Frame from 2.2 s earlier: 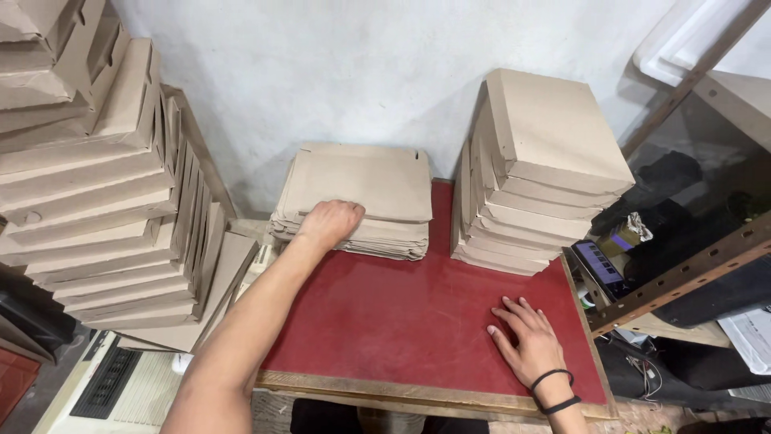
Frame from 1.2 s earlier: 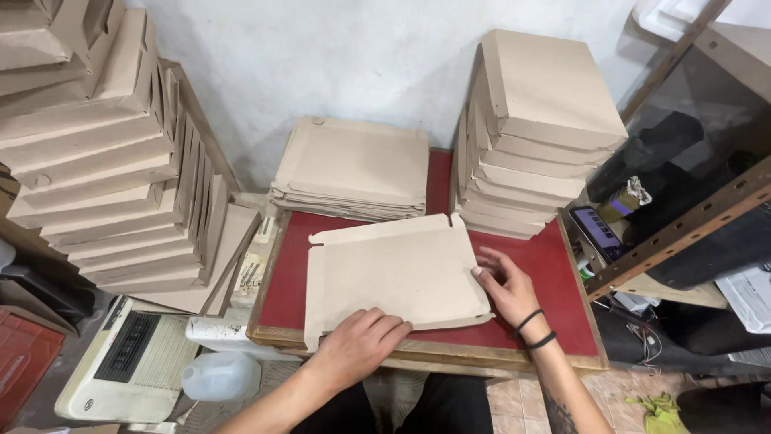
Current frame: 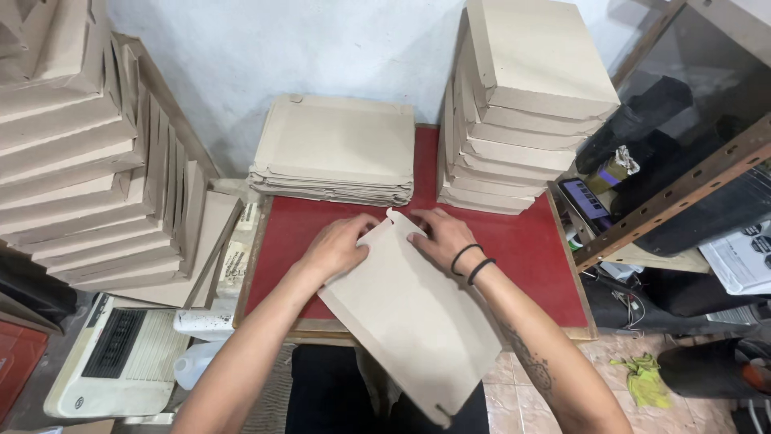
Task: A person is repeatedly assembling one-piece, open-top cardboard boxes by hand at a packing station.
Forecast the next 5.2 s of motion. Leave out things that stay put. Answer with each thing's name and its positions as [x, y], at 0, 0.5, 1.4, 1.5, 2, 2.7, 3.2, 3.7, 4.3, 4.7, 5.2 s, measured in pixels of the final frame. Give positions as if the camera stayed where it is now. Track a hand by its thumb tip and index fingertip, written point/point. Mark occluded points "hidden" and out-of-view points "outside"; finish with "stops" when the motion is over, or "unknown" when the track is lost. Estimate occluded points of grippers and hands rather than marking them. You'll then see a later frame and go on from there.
brown cardboard box blank / tray: [412, 313] [385, 317] [401, 320] [399, 321] [398, 324] [385, 313] [377, 312] [358, 278] [357, 278] [358, 281] [354, 285]
left hand: [367, 248]/[376, 224] [394, 222]/[403, 221] [401, 225]/[406, 224] [401, 227]/[405, 226] [403, 229]/[405, 227] [369, 243]/[362, 210] [373, 251]/[375, 234] [403, 233]/[412, 228] [412, 234]/[414, 236] stops
right hand: [414, 237]/[412, 214] [429, 232]/[430, 211] [424, 231]/[421, 228] [424, 231]/[423, 230] [426, 235]/[423, 235] [448, 241]/[447, 233] [427, 238]/[423, 221] [432, 233]/[430, 227] [435, 235]/[430, 230] [434, 237]/[431, 231] [421, 237]/[421, 236]

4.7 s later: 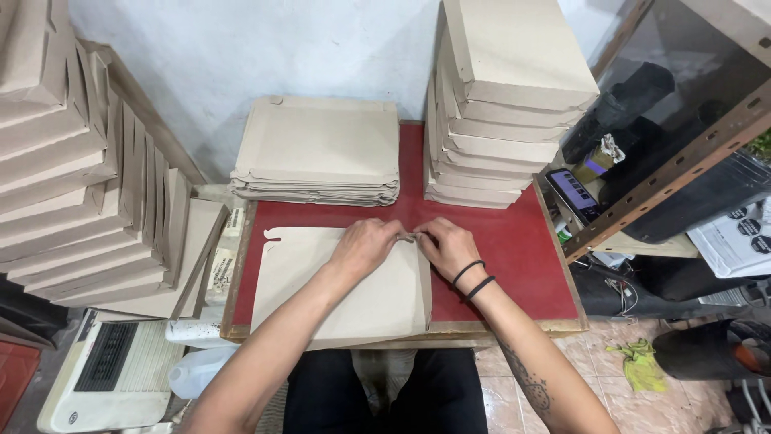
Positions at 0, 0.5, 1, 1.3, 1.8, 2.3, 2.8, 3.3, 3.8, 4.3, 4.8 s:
brown cardboard box blank / tray: [345, 285] [341, 289] [378, 277] [379, 279] [392, 309] [387, 312] [388, 314] [387, 313] [389, 312] [387, 314] [374, 292]
left hand: [396, 236]/[397, 238] [394, 237]/[397, 233] [335, 256]/[327, 224] [337, 253]/[327, 221] [373, 255]/[382, 239] [393, 238]/[397, 223] [389, 237]/[406, 232] [391, 234]/[406, 235] [394, 233]/[407, 233] [398, 230]/[405, 230] [360, 244]/[350, 210]
right hand: [420, 236]/[417, 231] [407, 237]/[407, 236] [449, 250]/[447, 235] [429, 250]/[426, 236] [407, 226]/[405, 217] [426, 233]/[425, 227] [432, 232]/[431, 226] [434, 234]/[433, 230] [433, 233]/[431, 229] [417, 232]/[417, 230] [443, 241]/[442, 231]

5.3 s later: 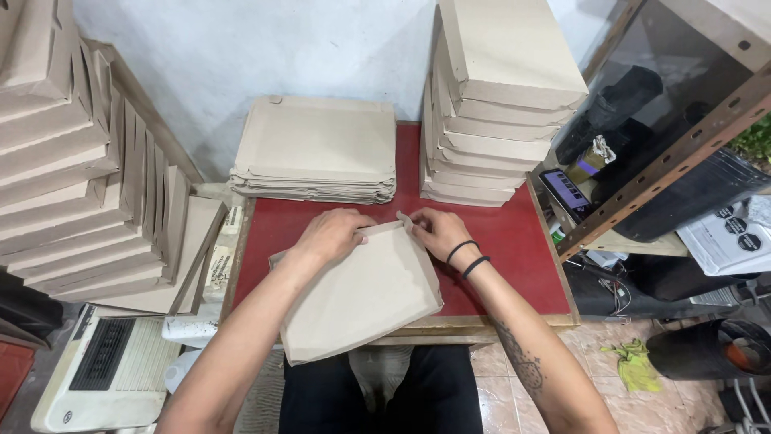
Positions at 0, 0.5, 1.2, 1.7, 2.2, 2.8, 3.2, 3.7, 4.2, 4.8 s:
brown cardboard box blank / tray: [360, 288] [357, 286] [355, 283] [354, 287] [365, 291] [391, 269] [396, 276] [378, 269] [371, 265] [362, 249]
left hand: [365, 239]/[374, 228] [392, 241]/[405, 238] [387, 234]/[399, 239] [391, 234]/[402, 238] [385, 235]/[395, 228] [323, 234]/[326, 220] [340, 185]/[342, 169] [330, 193]/[340, 188] [328, 189]/[344, 182] [317, 159]/[327, 156]
right hand: [413, 230]/[411, 219] [425, 243]/[423, 238] [425, 239]/[421, 234] [420, 239]/[418, 235] [420, 232]/[418, 226] [453, 231]/[453, 223] [462, 237]/[461, 228] [442, 228]/[440, 220] [438, 226]/[435, 218] [448, 218]/[443, 211]

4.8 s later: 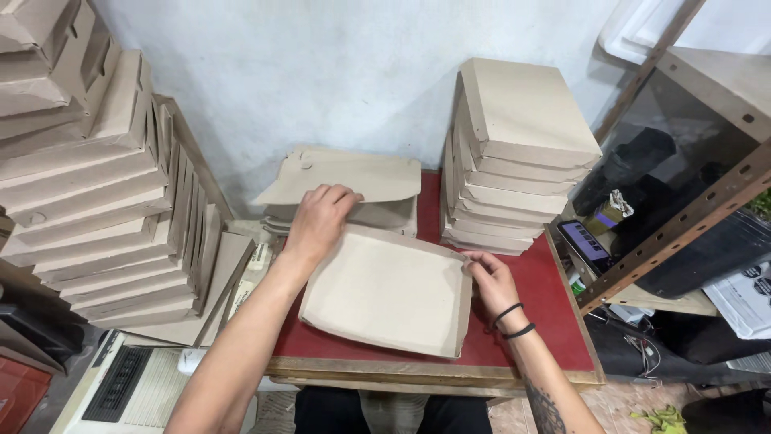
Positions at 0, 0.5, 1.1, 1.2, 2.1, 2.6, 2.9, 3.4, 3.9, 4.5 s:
brown cardboard box blank / tray: [388, 292] [363, 249] [330, 192] stops
brown cardboard box blank / tray: [345, 177] [368, 205] [376, 247] [377, 251] [388, 297] [409, 310] [420, 315] [441, 332] [439, 349] [420, 374]
left hand: [347, 205]/[357, 202] [375, 233]/[379, 225] [366, 311]/[355, 305] [362, 318]/[351, 318] [314, 252]/[326, 260] [350, 275]/[344, 255] [360, 286]/[360, 261] [386, 288]/[387, 270] [400, 284]/[392, 273] [386, 303]/[383, 278]
right hand: [469, 265]/[464, 257] [434, 238]/[431, 223] [453, 247]/[451, 232] [453, 251]/[450, 235] [472, 289]/[466, 270] [490, 316]/[485, 302] [489, 306]/[500, 295] [418, 286]/[415, 267] [415, 281]/[415, 275] [430, 288]/[426, 271]

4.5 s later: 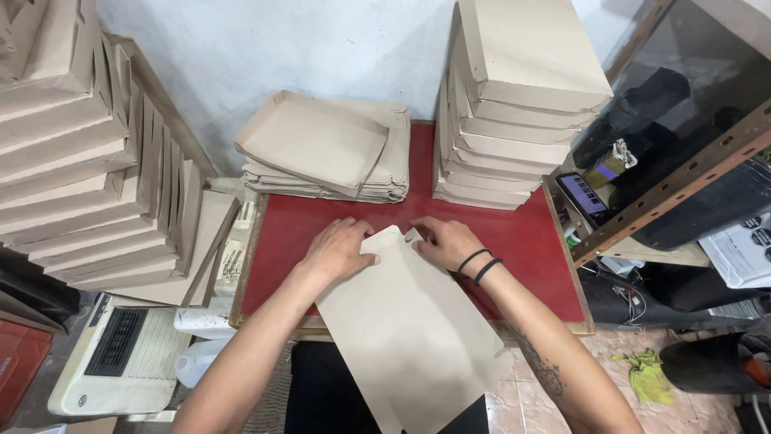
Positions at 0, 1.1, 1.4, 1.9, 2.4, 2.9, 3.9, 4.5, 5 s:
brown cardboard box blank / tray: [407, 328] [404, 326] [405, 327] [407, 328] [407, 307] [386, 313] [375, 301] [385, 280] [397, 302]
left hand: [373, 258]/[371, 233] [385, 238]/[397, 230] [387, 237]/[399, 229] [388, 238]/[399, 228] [368, 242]/[354, 208] [385, 244]/[391, 229] [402, 236]/[420, 232] [365, 238]/[364, 207] [354, 242]/[353, 227]
right hand: [419, 243]/[415, 226] [424, 227]/[424, 224] [415, 230]/[414, 228] [414, 231]/[414, 229] [455, 233]/[458, 233] [432, 236]/[428, 224] [435, 230]/[432, 228] [448, 236]/[451, 232] [425, 253]/[427, 243]

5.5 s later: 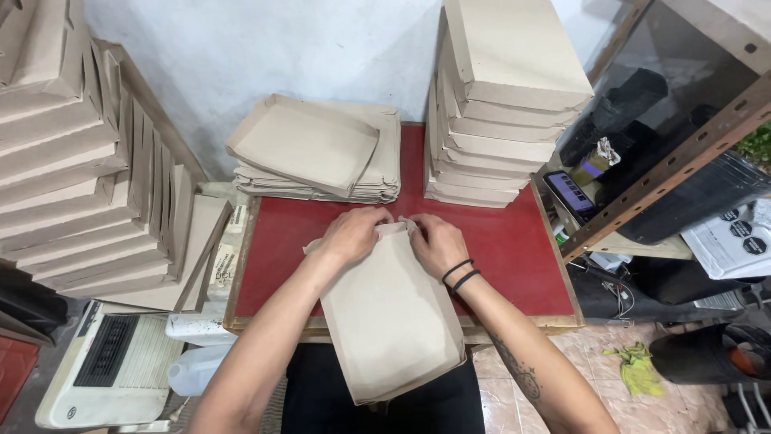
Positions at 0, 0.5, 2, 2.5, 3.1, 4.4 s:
brown cardboard box blank / tray: [388, 311] [391, 313] [374, 299] [364, 289] [363, 289] [392, 270]
left hand: [378, 235]/[388, 224] [386, 233]/[402, 229] [367, 248]/[375, 234] [396, 234]/[408, 228] [395, 232]/[403, 229] [322, 199]/[324, 194]
right hand: [413, 231]/[411, 220] [422, 227]/[418, 222] [424, 238]/[424, 227] [423, 229]/[419, 224] [417, 234]/[418, 234] [450, 236]/[448, 218]

